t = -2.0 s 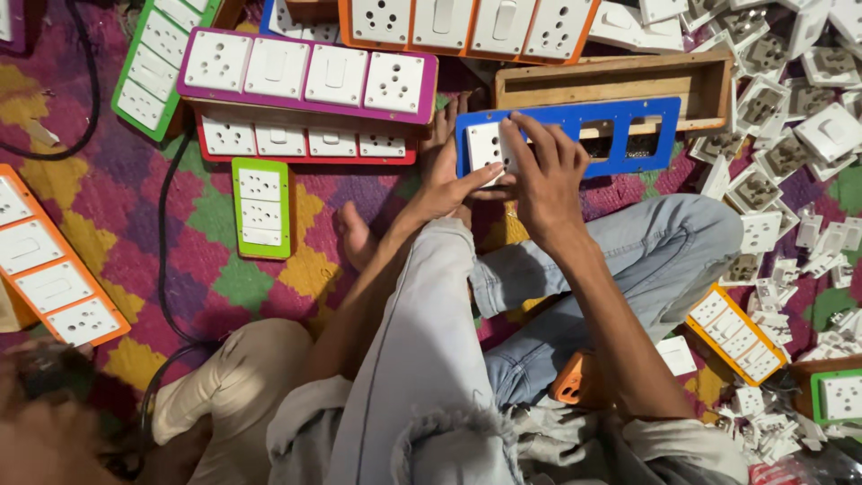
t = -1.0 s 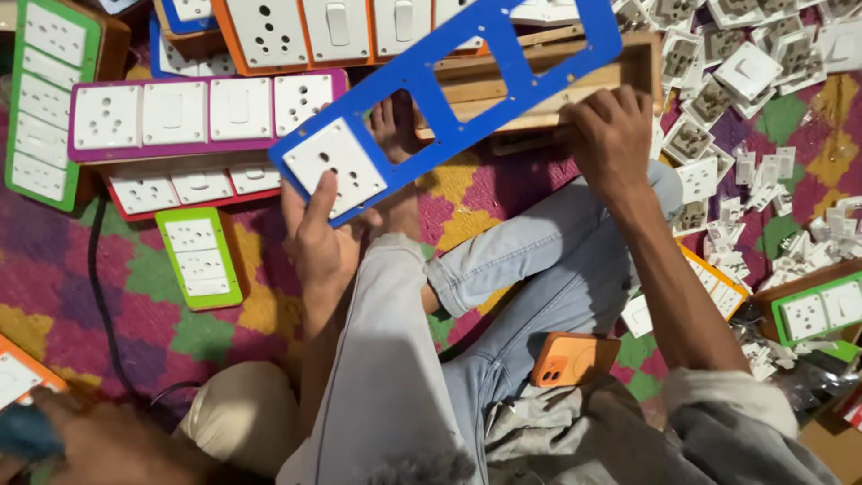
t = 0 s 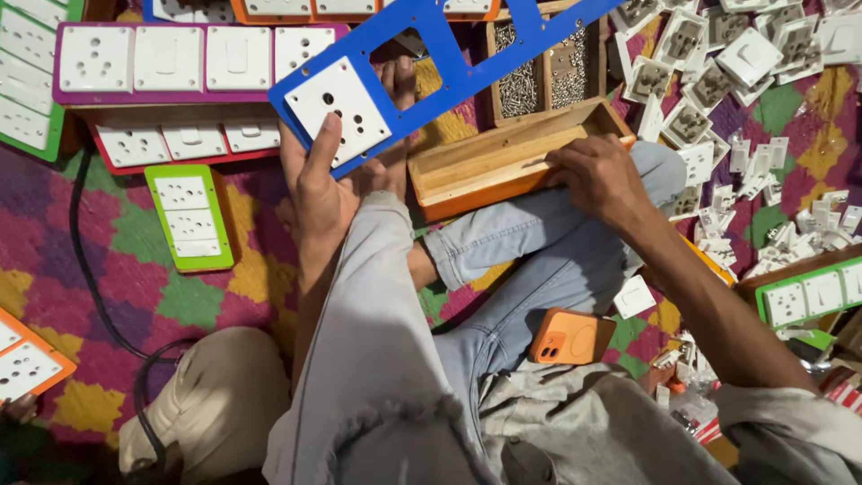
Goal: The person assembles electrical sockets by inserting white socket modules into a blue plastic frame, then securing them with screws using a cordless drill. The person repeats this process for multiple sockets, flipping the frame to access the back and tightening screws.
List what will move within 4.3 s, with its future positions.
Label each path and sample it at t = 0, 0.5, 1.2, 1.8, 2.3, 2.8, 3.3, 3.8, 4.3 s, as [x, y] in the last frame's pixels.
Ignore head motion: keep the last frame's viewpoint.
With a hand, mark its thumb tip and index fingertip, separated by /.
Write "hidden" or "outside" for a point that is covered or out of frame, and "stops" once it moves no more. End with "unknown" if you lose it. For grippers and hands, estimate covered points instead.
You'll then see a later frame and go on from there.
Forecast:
blue plastic frame with white socket: [444, 57] [442, 41] [506, 88] [511, 83] [511, 106] [506, 100] [505, 108] [505, 114] [507, 118]
long empty wooden box: [519, 159] [519, 156] [492, 158] stops
left hand: [332, 118]/[317, 81] [330, 115]/[317, 78] [419, 128]/[392, 72] [433, 141]/[434, 101] [437, 154]/[428, 101] [431, 158]/[431, 98] [437, 155]/[433, 86] [436, 150]/[426, 88] [424, 132]/[427, 90]
right hand: [558, 175]/[553, 162] [561, 167]/[547, 153] [506, 88]/[506, 69] [563, 71]/[559, 75] [516, 150]/[516, 142] [424, 133]/[421, 118] [432, 131]/[430, 118] [427, 118]/[431, 112] [464, 124]/[460, 109]

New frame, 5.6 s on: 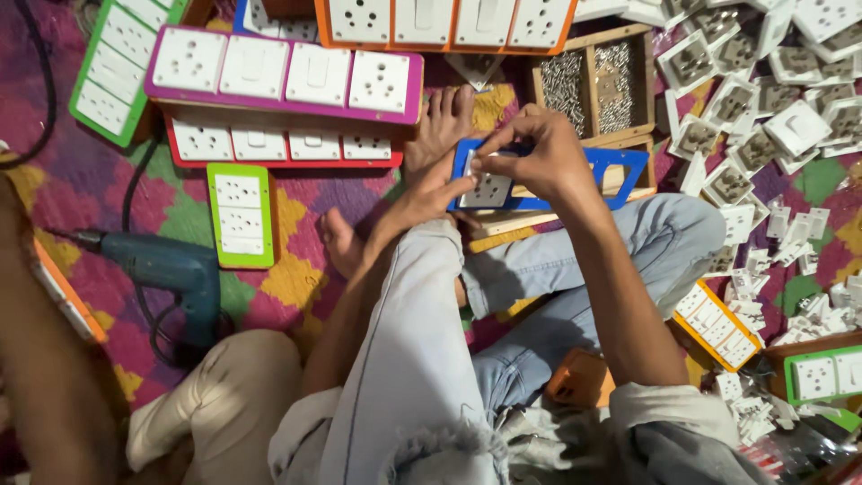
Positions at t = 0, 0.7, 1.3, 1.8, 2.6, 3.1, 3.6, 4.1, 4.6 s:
blue plastic frame with white socket: [552, 176] [593, 175] [616, 167] [524, 50] [473, 52] stops
left hand: [478, 181]/[491, 136] [488, 194]/[471, 122] [503, 210]/[483, 118] [482, 134]/[453, 91] [427, 104]/[487, 117] [422, 105]/[495, 120] [427, 105]/[484, 108] stops
right hand: [479, 165]/[489, 149] [546, 209]/[549, 118] [555, 208]/[553, 113] [650, 77]/[659, 42] [606, 108]/[611, 103] [568, 120]/[574, 114] [497, 149]/[498, 140] [491, 145]/[494, 134] [488, 149]/[493, 146]

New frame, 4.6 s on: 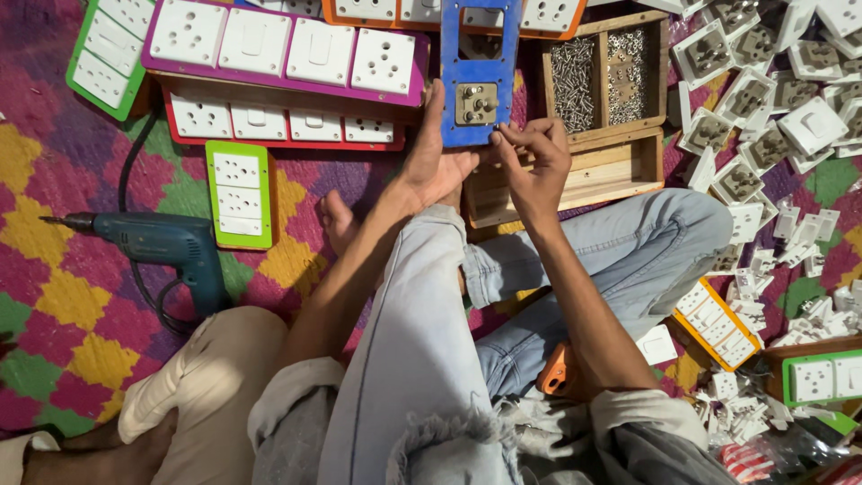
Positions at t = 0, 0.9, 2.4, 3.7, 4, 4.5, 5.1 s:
left hand: [432, 86]/[488, 94] [433, 90]/[489, 97] [477, 136]/[479, 117] [474, 136]/[477, 113] [475, 135]/[474, 109] [477, 134]/[442, 83] [483, 128]/[463, 81]
right hand: [495, 136]/[500, 132] [495, 133]/[509, 129] [487, 142]/[492, 120] [484, 146]/[490, 136] [484, 144]/[492, 125] [494, 136]/[498, 123] [639, 88]/[640, 73]

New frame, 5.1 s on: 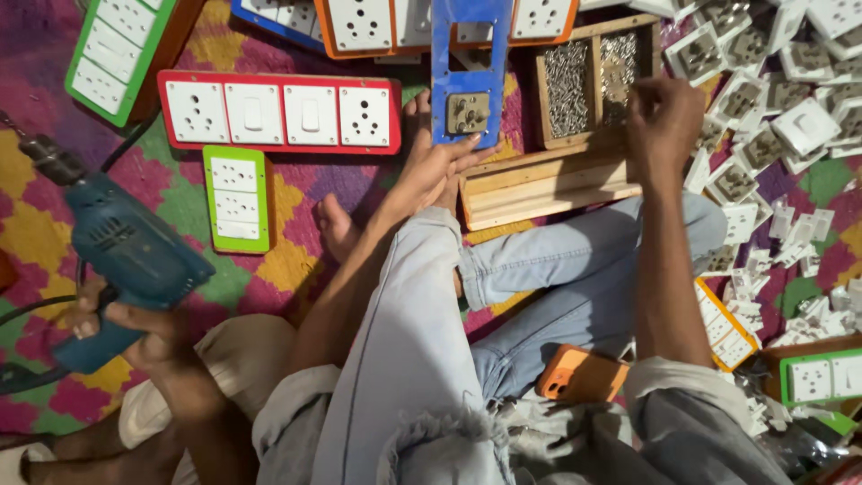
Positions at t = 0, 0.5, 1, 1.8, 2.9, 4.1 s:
left hand: [478, 131]/[458, 84] [476, 131]/[464, 96] [478, 127]/[468, 90] [474, 128]/[459, 88] [472, 129]/[434, 85] [471, 132]/[473, 106]
right hand: [634, 90]/[635, 75] [603, 51]/[605, 47] [625, 63]/[621, 65] [490, 134]/[491, 123] [490, 134]/[492, 125] [485, 145]/[495, 131]

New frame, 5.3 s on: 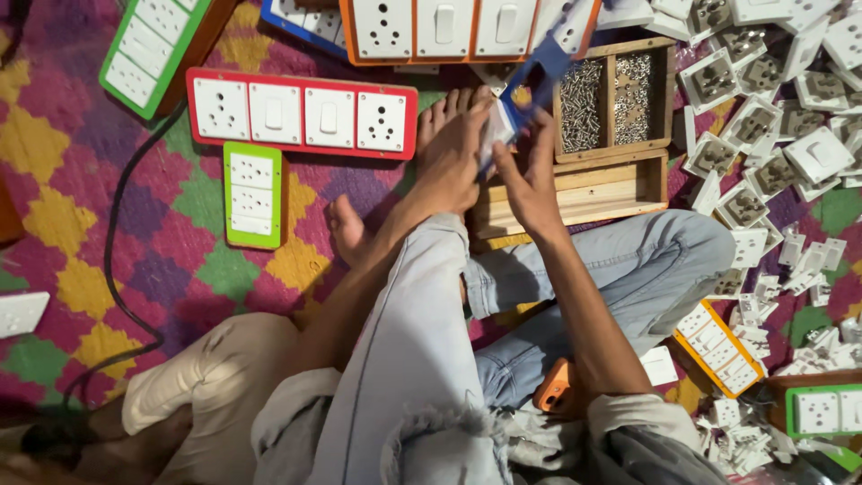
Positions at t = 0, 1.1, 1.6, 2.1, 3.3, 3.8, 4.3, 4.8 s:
blue plastic frame with white socket: [536, 78] [502, 90] [499, 96] [501, 99] [470, 84] [465, 89] [458, 175] [589, 29]
left hand: [488, 162]/[487, 94] [503, 182]/[510, 154] [499, 190]/[503, 153] [500, 194]/[505, 159] [505, 182]/[505, 137] [508, 188]/[568, 136] [489, 258]/[568, 196] [576, 111]/[575, 4]
right hand: [499, 144]/[525, 104] [584, 123]/[575, 118] [572, 136]/[575, 132] [530, 175]/[537, 172] [537, 175]/[523, 174] [610, 159]/[595, 156] [616, 201]/[592, 201] [639, 111]/[643, 95]

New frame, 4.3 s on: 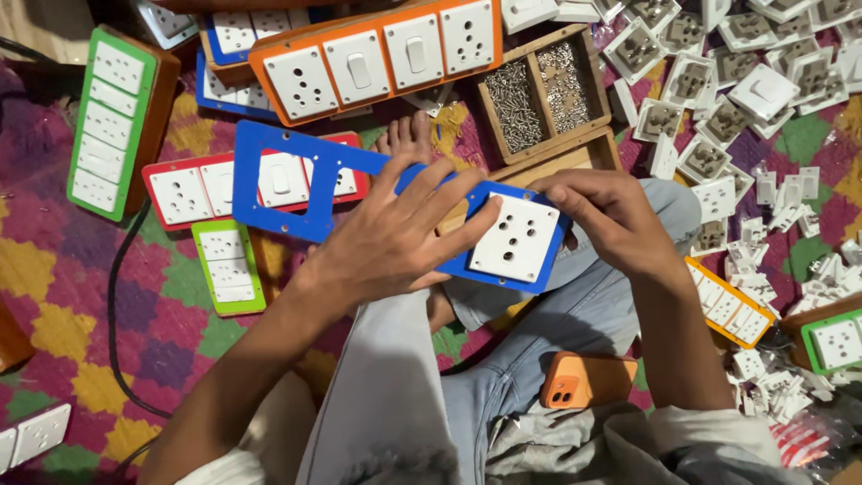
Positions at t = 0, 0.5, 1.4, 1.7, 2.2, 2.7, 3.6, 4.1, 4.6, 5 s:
blue plastic frame with white socket: [396, 205] [451, 54] [451, 122] [474, 115] [477, 115] [558, 43] hidden [576, 443] [561, 394] [559, 398]
left hand: [448, 275]/[495, 202] [457, 132]/[440, 32] [403, 106]/[478, 92] [426, 98]/[463, 91] [456, 107]/[474, 95] [524, 71]/outside unknown
right hand: [551, 192]/[533, 197] [571, 95]/[570, 79] [545, 92]/[552, 87] [517, 90]/[522, 56] [513, 103]/[513, 73] [673, 29]/[689, 4] outside [616, 378]/[636, 372] [597, 348]/[607, 339] [598, 355]/[608, 347]

